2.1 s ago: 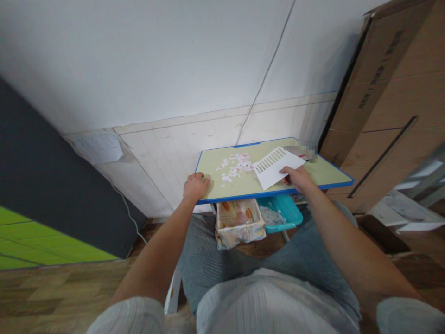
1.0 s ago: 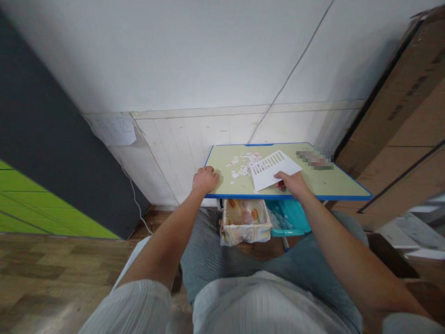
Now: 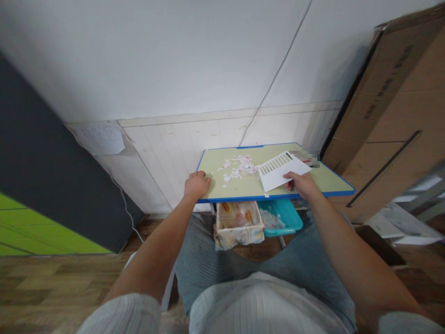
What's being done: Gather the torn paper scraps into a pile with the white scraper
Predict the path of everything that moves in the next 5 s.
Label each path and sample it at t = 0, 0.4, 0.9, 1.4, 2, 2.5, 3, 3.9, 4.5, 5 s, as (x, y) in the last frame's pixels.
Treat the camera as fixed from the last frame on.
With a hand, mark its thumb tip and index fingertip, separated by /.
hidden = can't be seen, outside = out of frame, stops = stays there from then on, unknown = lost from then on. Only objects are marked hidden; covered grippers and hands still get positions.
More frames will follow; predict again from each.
white slotted plastic scraper: (281, 171) (280, 173) (258, 163) (254, 165) (256, 165) (262, 163) (264, 163) (272, 174) (271, 169) (285, 170)
right hand: (283, 176)/(285, 172) (283, 176)/(286, 172) (253, 169)/(254, 169) (251, 173)/(252, 173) (256, 172)/(257, 172) (257, 172)/(259, 171) (261, 173)/(264, 172) (268, 181)/(273, 182) (266, 176)/(271, 177) (278, 177)/(282, 177)

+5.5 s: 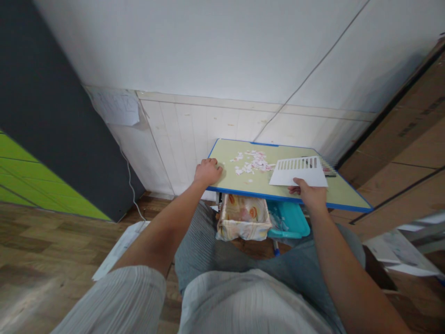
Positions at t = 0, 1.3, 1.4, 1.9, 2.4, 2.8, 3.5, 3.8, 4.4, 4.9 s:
white slotted plastic scraper: (299, 173) (303, 172) (298, 173) (308, 182) (296, 184) (286, 184) (272, 171) stops
right hand: (293, 178)/(297, 177) (292, 176)/(296, 176) (291, 178)/(296, 178) (296, 187)/(297, 189) (288, 188)/(291, 192) (281, 188)/(284, 191) (267, 176)/(270, 177) (269, 177)/(272, 178) stops

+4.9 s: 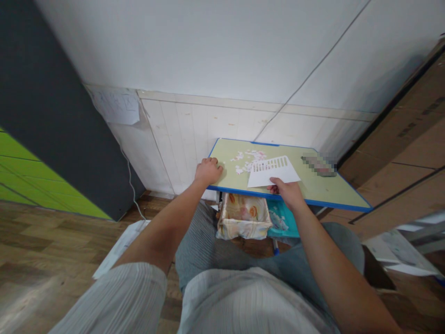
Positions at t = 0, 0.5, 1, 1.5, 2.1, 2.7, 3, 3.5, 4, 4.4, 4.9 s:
white slotted plastic scraper: (272, 172) (279, 169) (285, 167) (287, 168) (286, 168) (288, 169) (288, 171) (307, 174) (307, 175) (293, 148) (257, 139)
right hand: (269, 178)/(272, 181) (274, 174)/(277, 175) (279, 173)/(282, 174) (281, 174)/(284, 174) (279, 174)/(283, 177) (282, 175)/(285, 175) (286, 177)/(287, 177) (304, 180)/(310, 176) (304, 179)/(309, 176) (284, 147)/(289, 148) (254, 149)/(257, 147)

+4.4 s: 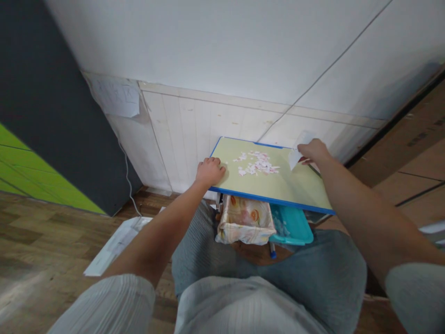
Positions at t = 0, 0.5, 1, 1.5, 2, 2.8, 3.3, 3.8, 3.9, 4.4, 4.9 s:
white slotted plastic scraper: (298, 151) (261, 140) (248, 155) (245, 148) (268, 152) (271, 138) (265, 163) (306, 160) (305, 165) (300, 167) (298, 166)
heap of torn paper scraps: (258, 163) (258, 163) (253, 169) (256, 170) (259, 172) (262, 169) (260, 170) (265, 172) stops
right hand: (288, 150)/(293, 151) (258, 151)/(261, 149) (251, 158)/(251, 156) (246, 144)/(249, 146) (265, 156)/(264, 155) (274, 147)/(274, 144) (269, 166)/(264, 163) (303, 159)/(301, 166) (299, 164)/(297, 169) (294, 166)/(295, 167) (290, 167)/(289, 168)

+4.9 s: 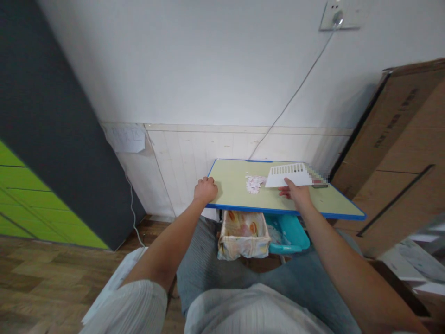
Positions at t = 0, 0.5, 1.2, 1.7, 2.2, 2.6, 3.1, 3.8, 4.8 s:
white slotted plastic scraper: (289, 175) (274, 176) (274, 178) (273, 178) (276, 176) (270, 176) (265, 177) (273, 178) (288, 178)
right hand: (281, 177)/(281, 179) (266, 184)/(269, 186) (269, 184)/(270, 185) (268, 184)/(272, 189) (269, 183)/(271, 190) (265, 181)/(267, 187) (261, 183)/(262, 185) (268, 186)/(270, 189) (279, 185)/(281, 189)

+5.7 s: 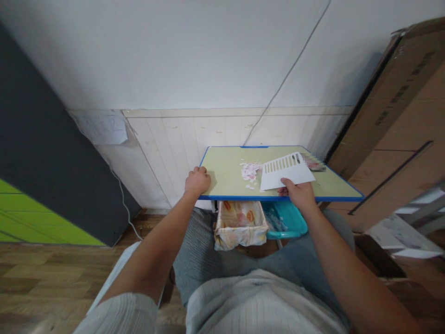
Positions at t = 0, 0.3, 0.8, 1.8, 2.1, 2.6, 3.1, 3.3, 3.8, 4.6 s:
white slotted plastic scraper: (286, 171) (301, 174) (303, 172) (288, 170) (286, 171) (288, 171) (293, 176) (297, 177) (299, 177) (278, 163)
right hand: (280, 178)/(283, 180) (295, 179)/(299, 179) (300, 178)/(304, 178) (281, 177)/(282, 179) (281, 178)/(284, 179) (283, 179)/(286, 179) (288, 181)/(290, 181) (293, 181)/(294, 180) (296, 181)/(298, 180) (273, 171)/(275, 173)

